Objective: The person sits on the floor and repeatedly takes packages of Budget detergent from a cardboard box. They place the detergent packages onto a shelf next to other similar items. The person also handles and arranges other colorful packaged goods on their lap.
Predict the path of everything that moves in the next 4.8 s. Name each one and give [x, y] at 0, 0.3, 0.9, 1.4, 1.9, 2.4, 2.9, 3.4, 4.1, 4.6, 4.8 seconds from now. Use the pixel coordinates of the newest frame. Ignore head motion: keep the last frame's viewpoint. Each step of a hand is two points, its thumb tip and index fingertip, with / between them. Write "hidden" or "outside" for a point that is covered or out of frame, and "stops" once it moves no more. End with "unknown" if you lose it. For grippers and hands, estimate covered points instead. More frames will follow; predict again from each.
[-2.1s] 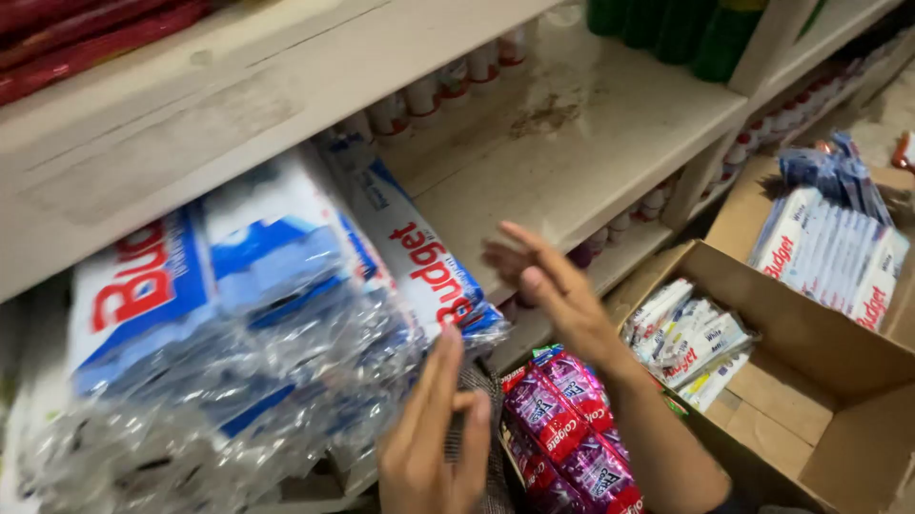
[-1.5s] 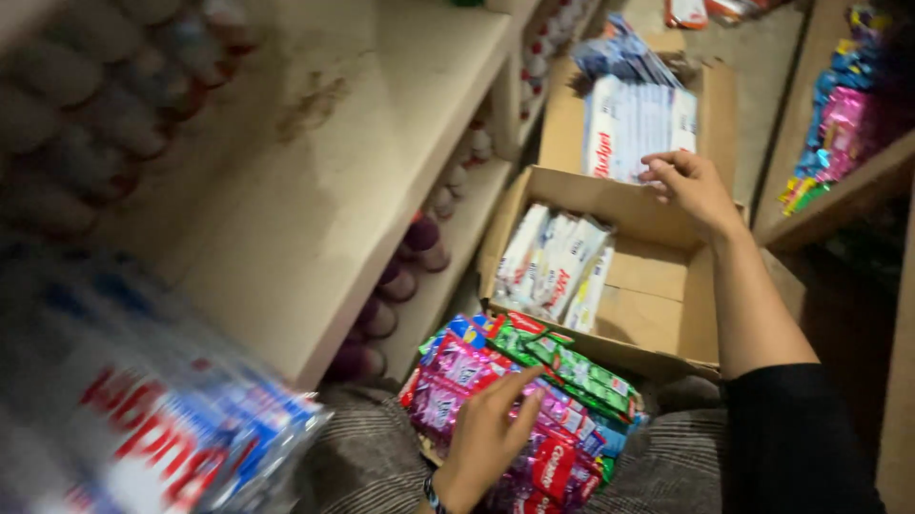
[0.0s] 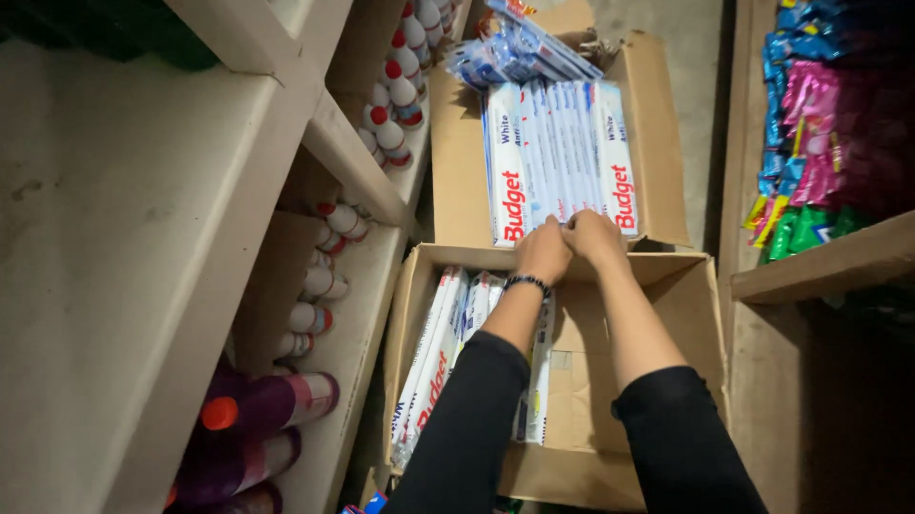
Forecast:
bunch of blue and white Budget detergent bars: [559, 154] [559, 154] [556, 147] [554, 142] [560, 166] [572, 275] [526, 420] outside outside outside outside
left hand: [563, 233]/[557, 223] [576, 228]/[543, 217] [575, 240]/[547, 217] [579, 240]/[546, 199] [547, 221]/[552, 227] [569, 290]/[589, 297] [534, 505]/[530, 468] outside outside outside outside
right hand: [562, 231]/[570, 229] [569, 226]/[573, 222] [566, 225]/[567, 214] [553, 204]/[582, 198] [586, 201]/[601, 202] [576, 225]/[564, 243] [510, 236]/[481, 253] [377, 437]/[357, 385] [474, 428]/[449, 381] [626, 337]/[596, 324] [597, 408]/[551, 362]

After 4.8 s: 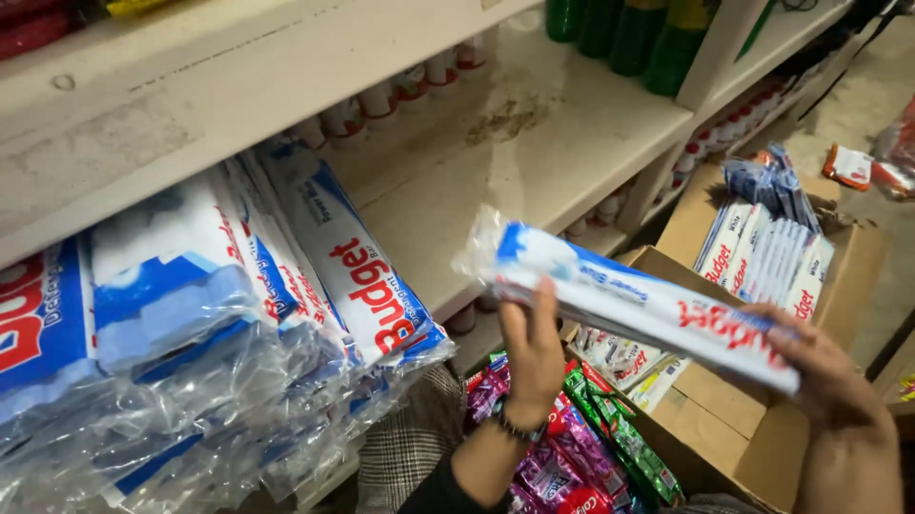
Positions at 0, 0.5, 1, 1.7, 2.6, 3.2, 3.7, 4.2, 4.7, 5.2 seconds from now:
bunch of blue and white Budget detergent bars: [640, 306] [577, 303] [584, 306] [576, 312] [382, 252] [323, 237] [333, 260] [333, 260] [333, 260] hidden
left hand: [553, 285]/[546, 266] [505, 213]/[498, 195] [497, 208]/[517, 186] [477, 213]/[480, 209] [462, 371]/[402, 295] [425, 438]/[345, 347] [457, 419]/[399, 357] [519, 470]/[498, 420] [657, 413]/[666, 393] [682, 313]/[685, 310]
right hand: [773, 337]/[742, 314] [637, 357]/[617, 331] [627, 338]/[595, 344] [610, 335]/[584, 343] [436, 240]/[417, 228] [358, 230]/[343, 228] [409, 228]/[368, 250] [425, 347]/[432, 271] [575, 370]/[579, 348] [713, 328]/[710, 324]

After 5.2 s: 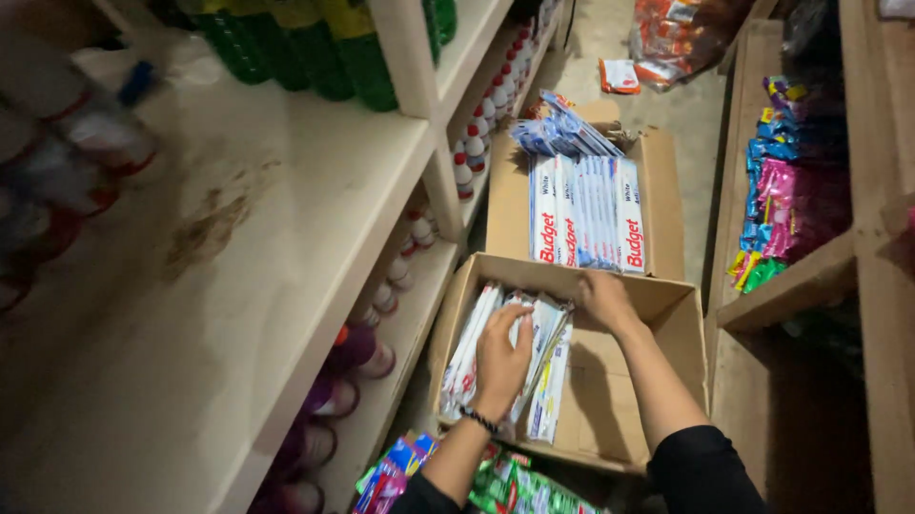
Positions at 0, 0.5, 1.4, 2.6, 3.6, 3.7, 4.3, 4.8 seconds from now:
bunch of blue and white Budget detergent bars: [533, 207] [533, 207] [533, 207] [554, 199] [573, 296] [560, 339] [524, 467] [511, 411]
left hand: [526, 318]/[529, 311] [569, 245]/[564, 231] [570, 227]/[554, 235] [576, 240]/[554, 239] [581, 349]/[557, 329] [575, 426]/[549, 391] outside outside
right hand: [578, 287]/[575, 282] [615, 253]/[615, 250] [568, 242]/[594, 234] [576, 235]/[590, 234] [593, 229]/[573, 237] [573, 241]/[553, 252] [495, 425]/[456, 371] [592, 346]/[573, 327]

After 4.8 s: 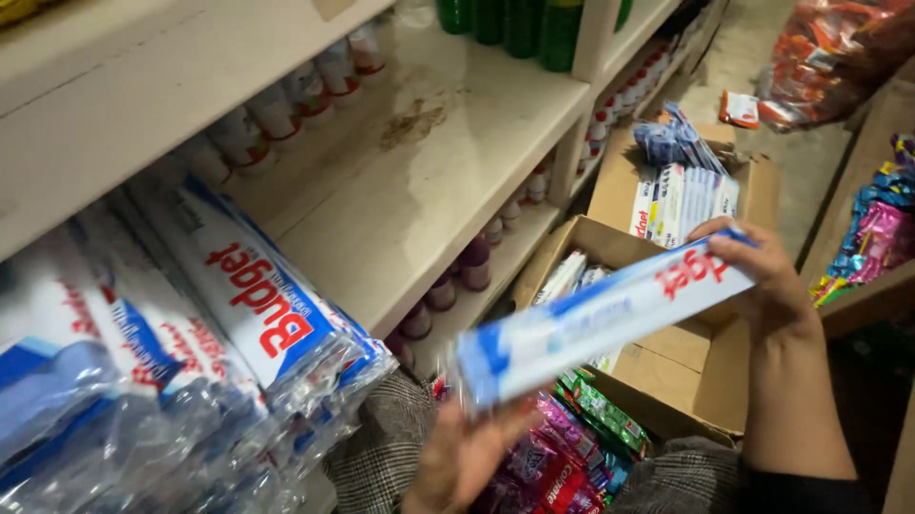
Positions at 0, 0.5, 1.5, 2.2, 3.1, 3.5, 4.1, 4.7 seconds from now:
bunch of blue and white Budget detergent bars: [603, 317] [525, 235] [298, 234] [289, 255] [202, 308] stops
left hand: [455, 390]/[516, 355] [503, 224]/[416, 208] [395, 436]/[280, 369] [444, 416]/[335, 367] [618, 412]/[627, 393] [650, 329]/[659, 314] [695, 261]/[690, 250] [701, 245]/[692, 252]
right hand: [704, 257]/[687, 247] [663, 274]/[636, 257] [265, 223]/[254, 225] [352, 321]/[323, 277] [519, 336]/[506, 327] [617, 319]/[618, 310] [702, 264]/[701, 268] [677, 269]/[673, 271]

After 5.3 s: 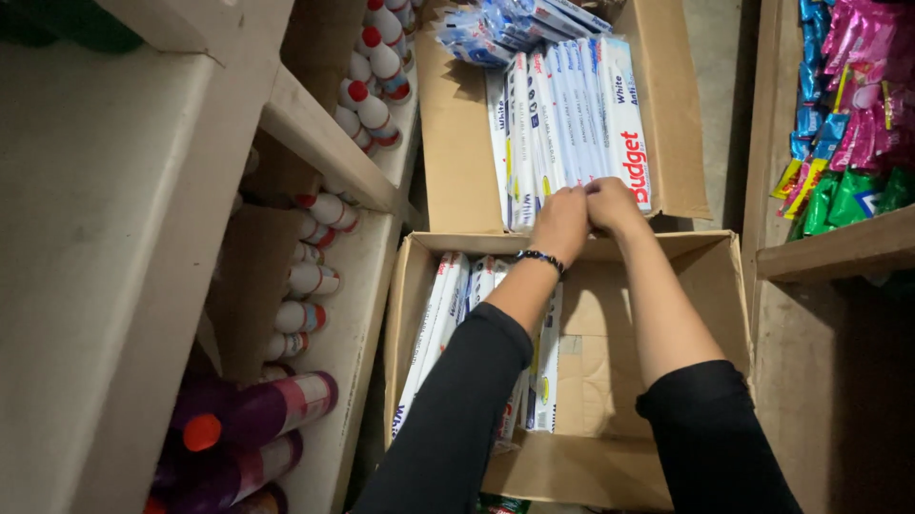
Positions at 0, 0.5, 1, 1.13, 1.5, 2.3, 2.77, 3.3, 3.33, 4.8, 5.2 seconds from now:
bunch of blue and white Budget detergent bars: [562, 126] [567, 123] [558, 124] [561, 125] [566, 134] [520, 291] outside outside outside outside outside
left hand: [579, 202]/[577, 200] [569, 201]/[560, 193] [558, 200]/[553, 197] [565, 207]/[553, 203] [563, 220]/[563, 204] [532, 385]/[565, 384] [292, 511]/[373, 458] outside outside outside outside
right hand: [581, 196]/[579, 196] [572, 209]/[575, 200] [571, 213]/[583, 200] [575, 215]/[585, 201] [564, 210]/[590, 200] [515, 320]/[578, 301] outside outside outside outside outside

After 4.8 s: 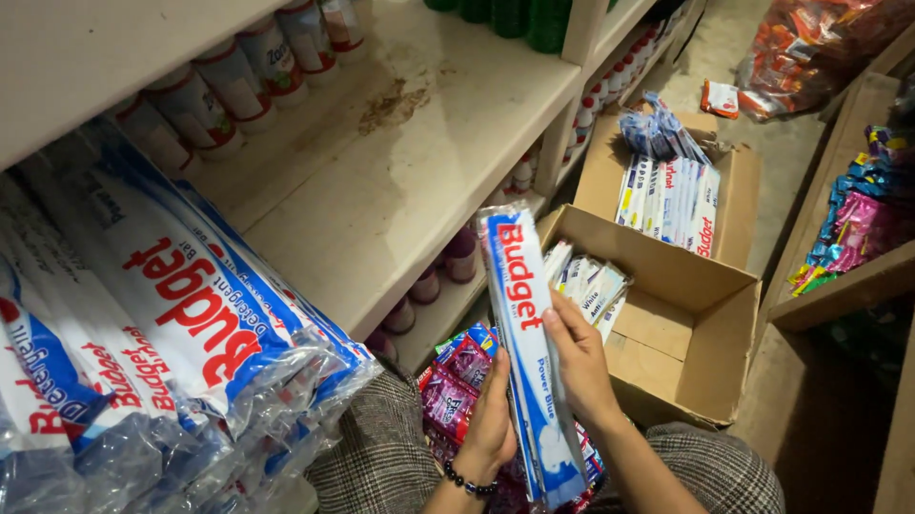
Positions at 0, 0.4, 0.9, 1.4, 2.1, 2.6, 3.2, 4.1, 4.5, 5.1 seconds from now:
bunch of blue and white Budget detergent bars: [530, 354] [528, 363] [596, 391] [599, 353] [576, 409] [639, 341] [508, 279] [229, 203] [241, 223] [205, 253]
left hand: [497, 353]/[527, 341] [539, 388]/[531, 355] [576, 455]/[570, 397] [470, 389]/[499, 382] [458, 390]/[484, 392] [482, 333]/[476, 292] [433, 271]/[422, 213] [329, 403]/[235, 319] [352, 428]/[287, 357] [356, 404]/[293, 350]
right hand: [552, 314]/[543, 291] [554, 311]/[554, 283] [646, 290]/[636, 283] [706, 295]/[696, 285] [653, 405]/[639, 383] [764, 367]/[733, 349] [612, 334]/[577, 280] [240, 184]/[260, 197] [262, 204]/[281, 194] [292, 287]/[258, 205]

